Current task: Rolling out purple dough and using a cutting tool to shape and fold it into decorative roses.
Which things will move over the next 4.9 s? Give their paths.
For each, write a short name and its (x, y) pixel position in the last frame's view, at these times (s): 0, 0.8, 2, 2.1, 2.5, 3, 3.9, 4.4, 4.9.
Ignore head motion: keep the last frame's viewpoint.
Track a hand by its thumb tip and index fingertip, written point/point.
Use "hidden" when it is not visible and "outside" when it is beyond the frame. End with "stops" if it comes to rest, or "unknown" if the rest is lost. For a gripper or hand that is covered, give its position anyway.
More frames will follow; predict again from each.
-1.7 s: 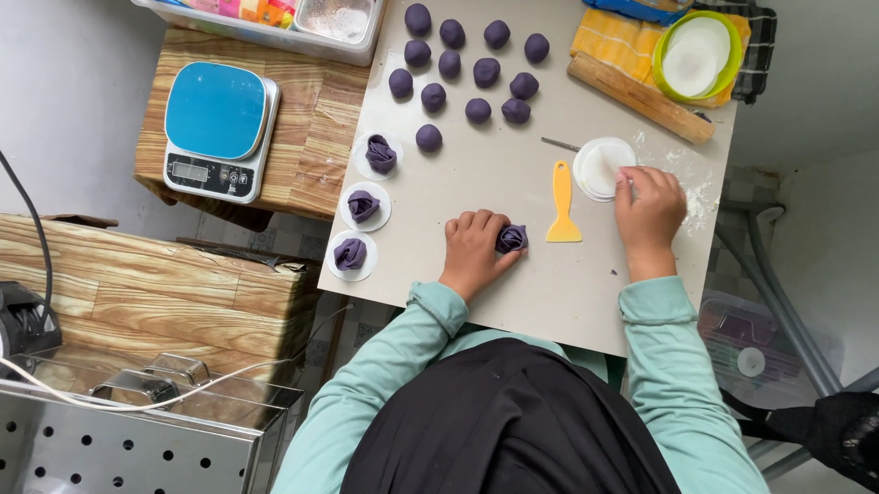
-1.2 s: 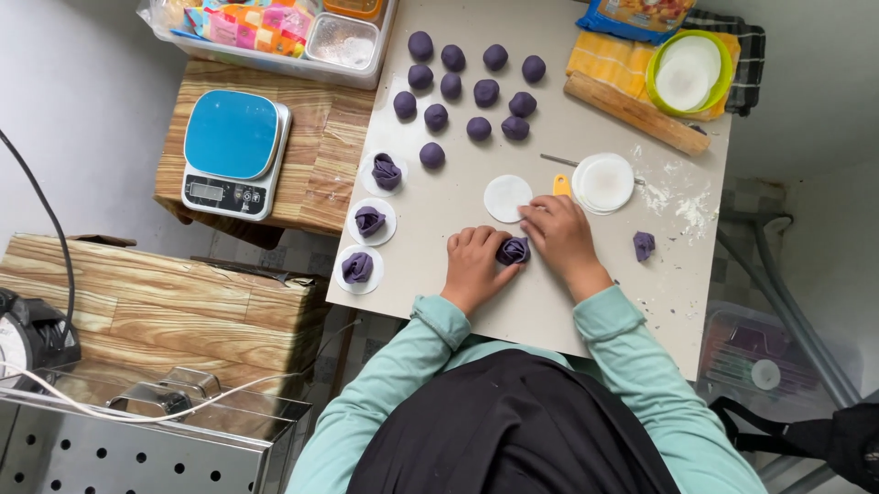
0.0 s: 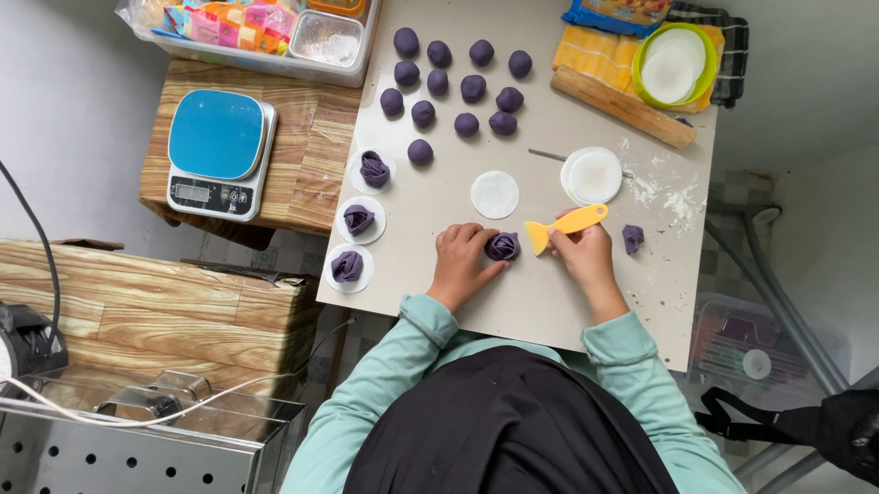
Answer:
purple dough rose: (503, 246) (499, 245) (499, 251) (501, 250) (497, 190) (494, 191) (495, 188) (484, 192) (451, 212)
white round paper liner: (494, 195) (494, 195) (494, 195) (494, 195) (494, 195) (494, 195) (494, 195) (485, 192) (450, 213)
yellow plastic dough scraper: (566, 225) (540, 225) (541, 228) (545, 224) (565, 206) (564, 203) (560, 204) (563, 210) (558, 213)
left hand: (504, 266)/(494, 235) (500, 264)/(495, 233) (501, 261)/(496, 237) (500, 259)/(497, 234) (499, 203)/(491, 179) (500, 210)/(490, 182) (501, 197)/(488, 180) (490, 208)/(472, 172) (454, 241)/(436, 210)
right hand: (553, 233)/(559, 220) (525, 237)/(525, 227) (515, 239)/(512, 234) (528, 229)/(524, 224) (541, 208)/(539, 202) (539, 207)/(537, 202) (539, 206)/(536, 204) (549, 213)/(546, 207) (544, 214)/(541, 209)

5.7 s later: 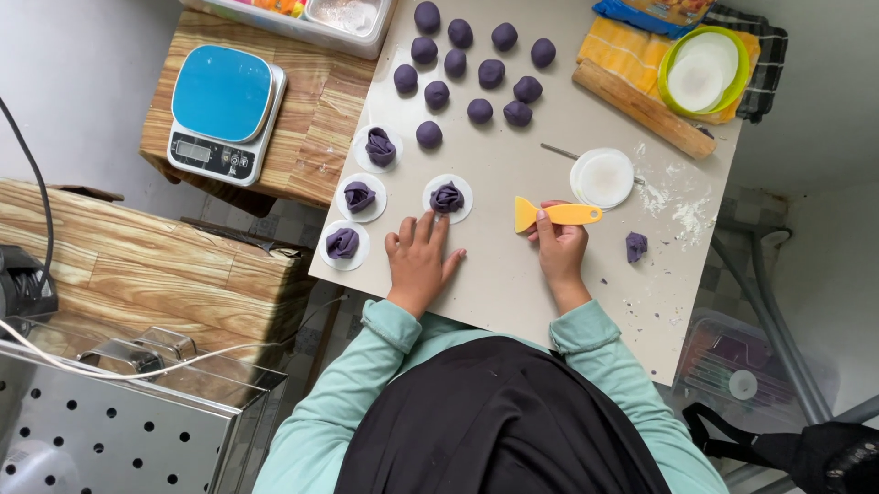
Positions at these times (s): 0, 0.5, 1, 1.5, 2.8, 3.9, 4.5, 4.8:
purple dough rose: (446, 198) (422, 182) (422, 175) (419, 179) (427, 163) stops
white round paper liner: (446, 199) (424, 183) (423, 177) (420, 179) (427, 163) stops
yellow plastic dough scraper: (556, 214) (555, 215) (565, 216) (550, 191) (558, 204) stops
purple dough ball: (429, 134) (429, 134) (429, 134) (429, 134) (536, 228) (516, 253) stops
left hand: (464, 250)/(446, 217) (453, 236)/(422, 202) (450, 230)/(420, 197) (443, 231)/(419, 200) (454, 223)/(427, 186) (518, 263)/(513, 253) (520, 264)/(517, 244) (522, 262)/(517, 245)
right hand: (544, 213)/(543, 208) (542, 213)/(541, 209) (554, 211)/(552, 206) (549, 213)/(560, 181) (529, 230)/(532, 215) (520, 253)/(524, 239) (529, 253)/(528, 245) (534, 253)/(528, 249)

